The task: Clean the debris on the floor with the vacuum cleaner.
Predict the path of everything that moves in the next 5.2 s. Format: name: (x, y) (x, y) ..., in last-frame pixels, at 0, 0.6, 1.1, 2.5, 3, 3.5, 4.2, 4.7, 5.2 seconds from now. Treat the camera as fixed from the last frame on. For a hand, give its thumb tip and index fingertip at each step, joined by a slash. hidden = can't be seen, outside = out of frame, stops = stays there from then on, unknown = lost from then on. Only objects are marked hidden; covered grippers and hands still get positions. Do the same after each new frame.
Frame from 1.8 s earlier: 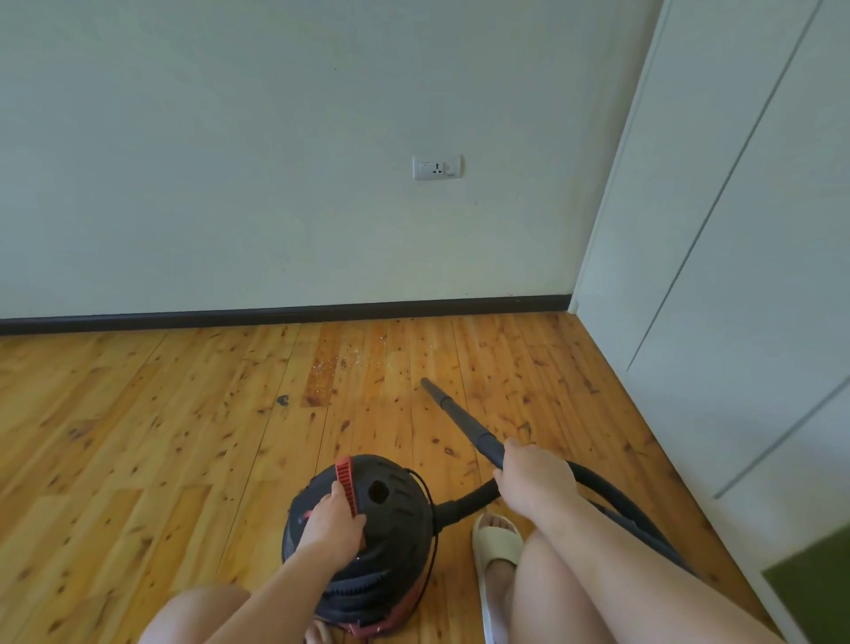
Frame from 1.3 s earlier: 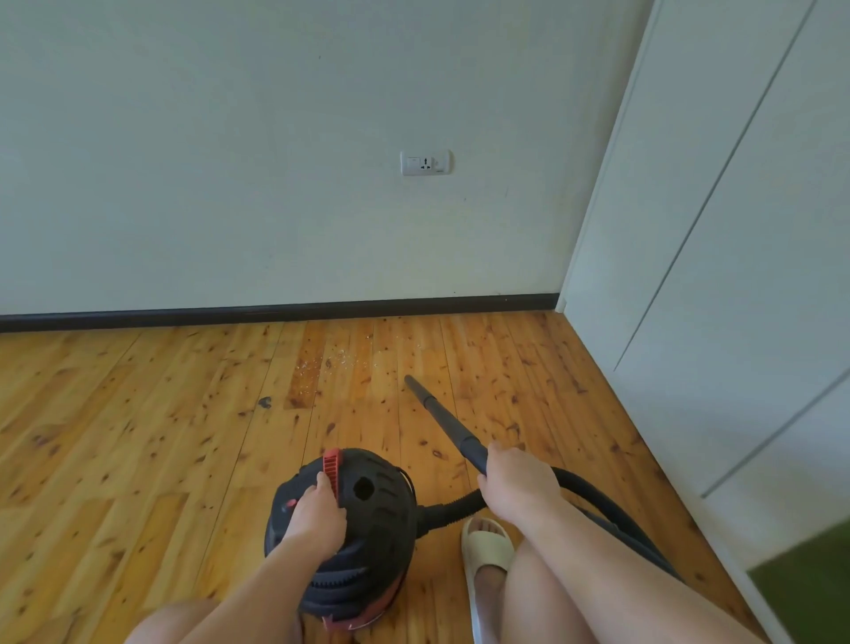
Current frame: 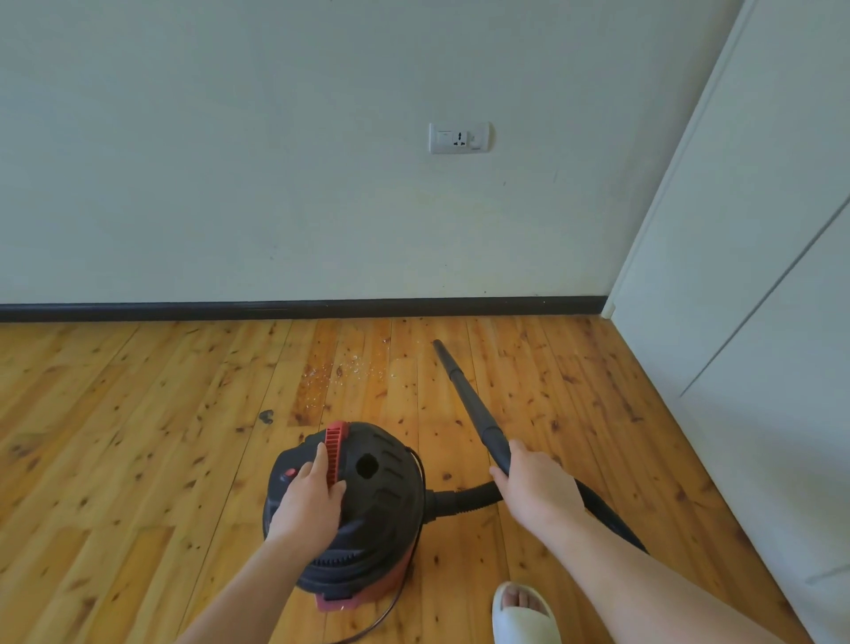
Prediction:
black vacuum nozzle wand with hose: (478, 412) (482, 461) (447, 450) (415, 451) (388, 419) (388, 491) (358, 424) (385, 477) (422, 433)
left hand: (340, 472)/(317, 432) (301, 518)/(281, 470) (287, 515)/(269, 473) (250, 536)/(234, 486) (241, 499)/(216, 461) (226, 564)/(198, 517) (218, 501)/(194, 462) (215, 548)/(179, 508) (245, 515)/(224, 472)
right hand: (493, 456)/(510, 432) (528, 524)/(540, 480) (487, 512)/(501, 471) (455, 510)/(467, 467) (420, 471)/(432, 434) (439, 557)/(449, 501) (393, 474)/(406, 432) (435, 536)/(443, 494) (456, 492)/(469, 467)

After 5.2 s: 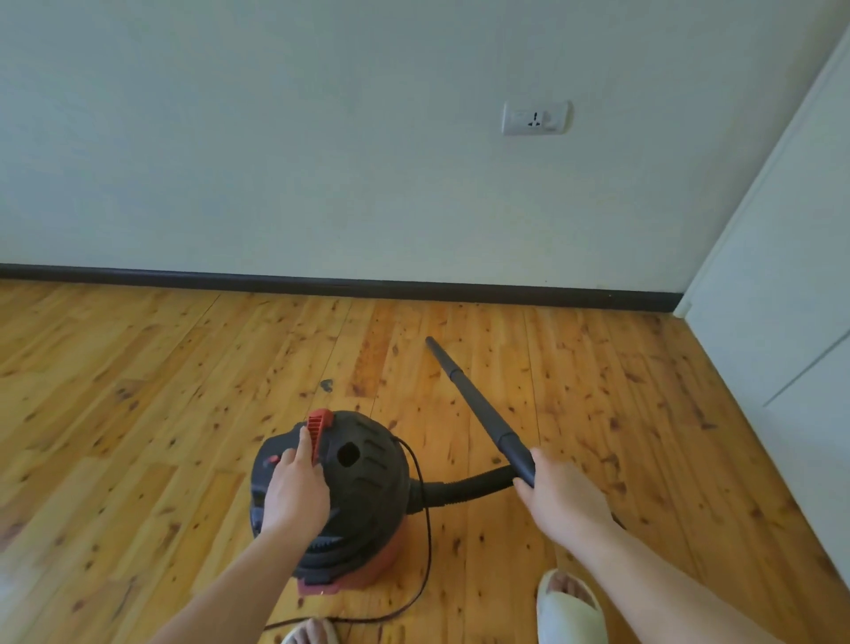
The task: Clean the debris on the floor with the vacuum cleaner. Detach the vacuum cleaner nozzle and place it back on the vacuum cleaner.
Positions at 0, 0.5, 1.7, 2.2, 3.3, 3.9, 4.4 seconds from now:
black vacuum nozzle wand with hose: (482, 408) (485, 373) (458, 496) (451, 450) hidden (360, 555) (445, 521)
left hand: (315, 462)/(298, 422) (327, 445)/(306, 407) (330, 541)/(287, 493) (325, 517)/(283, 480) unknown
right hand: (514, 468)/(527, 446) (501, 424)/(516, 400) (524, 572)/(537, 563) (509, 561)/(533, 504) (102, 518)/(198, 402) outside/(471, 509) (412, 597)/(418, 511)

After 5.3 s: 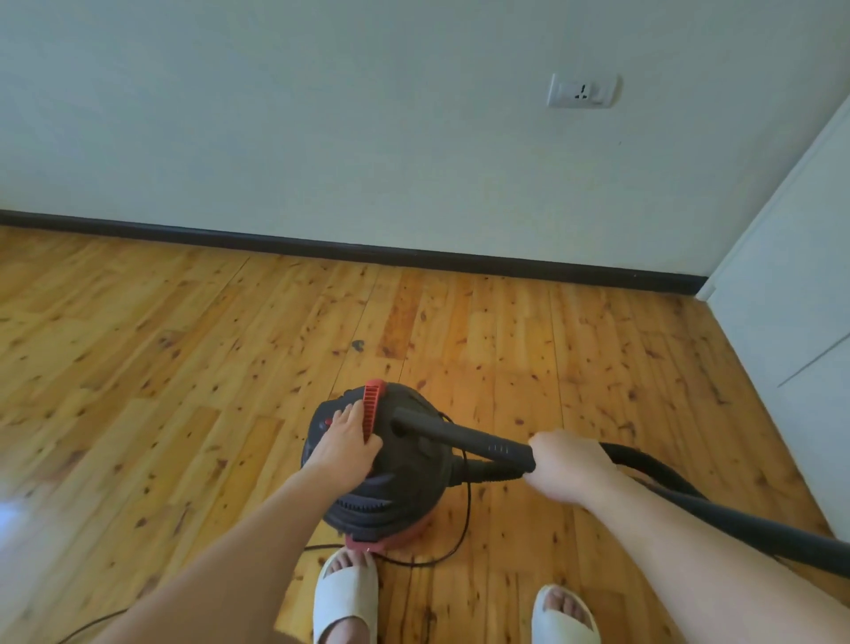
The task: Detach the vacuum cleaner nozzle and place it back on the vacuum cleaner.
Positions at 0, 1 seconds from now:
black vacuum nozzle wand with hose: (551, 463) (506, 447)
left hand: (373, 434)/(366, 406) (359, 458)/(360, 445)
right hand: (522, 468)/(529, 461) (496, 454)/(496, 427)

